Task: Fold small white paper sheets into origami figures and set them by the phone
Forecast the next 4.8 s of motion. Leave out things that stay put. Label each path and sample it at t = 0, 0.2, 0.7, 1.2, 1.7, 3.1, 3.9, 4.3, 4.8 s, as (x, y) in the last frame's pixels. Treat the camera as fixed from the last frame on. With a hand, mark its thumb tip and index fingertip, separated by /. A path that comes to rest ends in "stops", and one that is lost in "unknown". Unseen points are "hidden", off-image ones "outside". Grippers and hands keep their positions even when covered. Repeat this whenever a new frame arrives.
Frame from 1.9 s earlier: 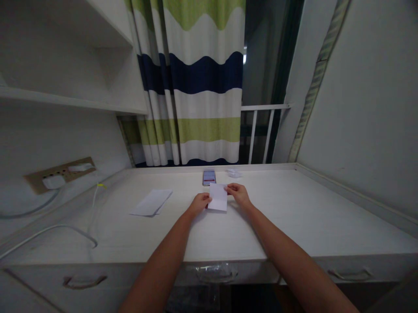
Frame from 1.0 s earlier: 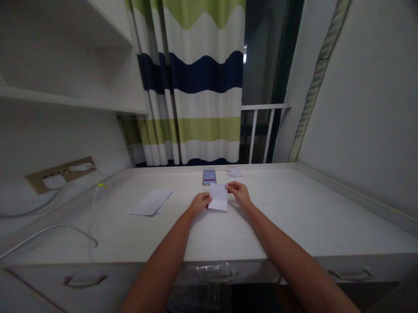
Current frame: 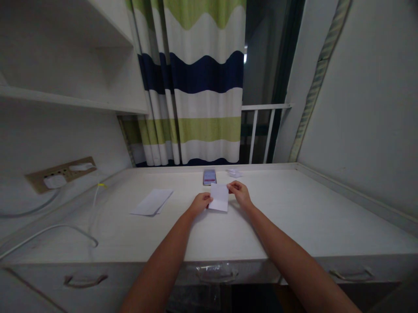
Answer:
left hand: (214, 200)/(212, 203) (214, 200)/(212, 200) (213, 194)/(211, 195) (214, 194)/(214, 191) (212, 196)/(215, 193) (214, 196)/(212, 186) (217, 194)/(217, 197) stops
right hand: (227, 185)/(229, 188) (227, 185)/(228, 187) (221, 194)/(223, 194) (221, 194)/(222, 192) (223, 194)/(220, 192) (222, 192)/(223, 188) (221, 194)/(219, 192) (221, 193)/(222, 193) (221, 192)/(222, 194)

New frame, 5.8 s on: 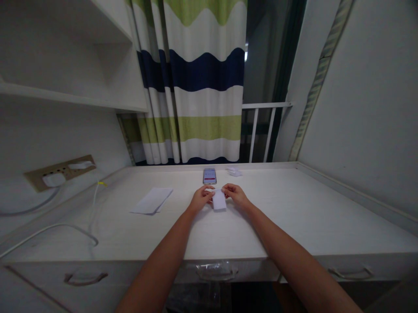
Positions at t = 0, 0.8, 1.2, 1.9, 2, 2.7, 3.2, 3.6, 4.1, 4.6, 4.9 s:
left hand: (216, 193)/(214, 191) (216, 194)/(211, 193) (215, 193)/(210, 191) (215, 192)/(215, 194) (214, 192)/(214, 195) (213, 192)/(210, 198) (214, 192)/(213, 199) stops

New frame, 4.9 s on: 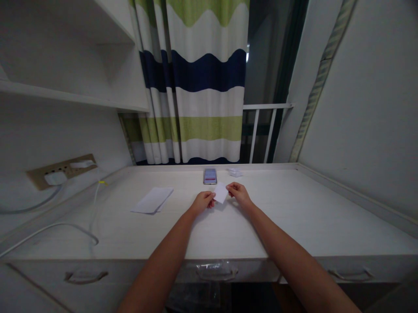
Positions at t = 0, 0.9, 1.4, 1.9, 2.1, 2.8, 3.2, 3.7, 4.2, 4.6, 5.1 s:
small folded white paper: (220, 193) (218, 195) (220, 200) (217, 201) (217, 201) (216, 203) (215, 203) (216, 202) (213, 202) stops
left hand: (216, 194)/(214, 201) (220, 198)/(215, 196) (217, 196)/(215, 195) (215, 198)/(215, 192) (214, 197)/(215, 194) (213, 193)/(213, 195) (211, 194)/(212, 197) (212, 193)/(212, 194) stops
right hand: (226, 187)/(228, 189) (222, 191)/(221, 189) (221, 195)/(220, 189) (220, 197)/(218, 191) (220, 197)/(218, 191) (218, 197)/(218, 194) (217, 199)/(217, 195) (218, 194)/(216, 193) (218, 194)/(213, 191) (220, 197)/(212, 193) (215, 197)/(212, 195)

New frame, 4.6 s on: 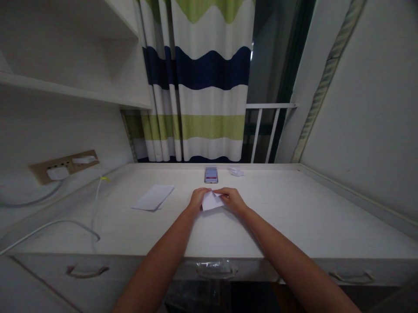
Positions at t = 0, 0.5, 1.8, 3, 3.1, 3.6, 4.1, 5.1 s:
small folded white paper: (212, 201) (212, 202) (215, 192) (218, 195) (218, 195) (217, 195) (217, 194) (215, 191)
left hand: (212, 191)/(211, 192) (212, 190)/(211, 191) (219, 195)/(216, 188) (219, 199)/(216, 188) (219, 199)/(216, 188) (218, 197)/(215, 188) (217, 196)/(214, 187) (214, 192)/(211, 185)
right hand: (221, 197)/(212, 192) (216, 196)/(213, 194) (218, 194)/(223, 189) (221, 189)/(222, 191) (221, 189)/(222, 191) (220, 190)/(222, 192) stops

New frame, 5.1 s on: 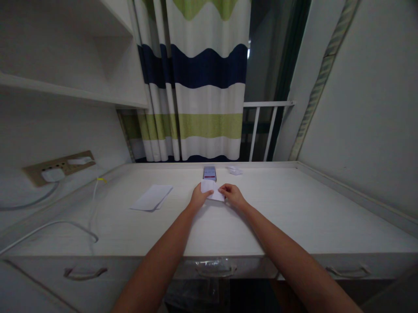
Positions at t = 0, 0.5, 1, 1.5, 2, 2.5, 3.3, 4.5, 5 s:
small folded white paper: (214, 190) (212, 189) (217, 195) (219, 197) (218, 201) (219, 202) stops
left hand: (213, 191)/(209, 183) (211, 190)/(207, 183) (218, 196)/(214, 185) (219, 195)/(219, 186) (216, 192)/(216, 190) (217, 193)/(216, 194) unknown

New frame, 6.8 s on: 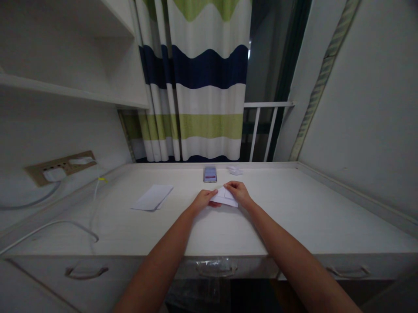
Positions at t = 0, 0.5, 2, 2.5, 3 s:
small folded white paper: (223, 197) (224, 196) (215, 188) (216, 190) (216, 194)
left hand: (220, 191)/(220, 199) (219, 190)/(219, 198) (212, 188)/(212, 186) (212, 189)/(213, 187) (214, 190)/(216, 189)
right hand: (223, 186)/(224, 189) (225, 185)/(226, 188) (222, 189)/(219, 183) (222, 193)/(219, 185) (219, 196)/(215, 191)

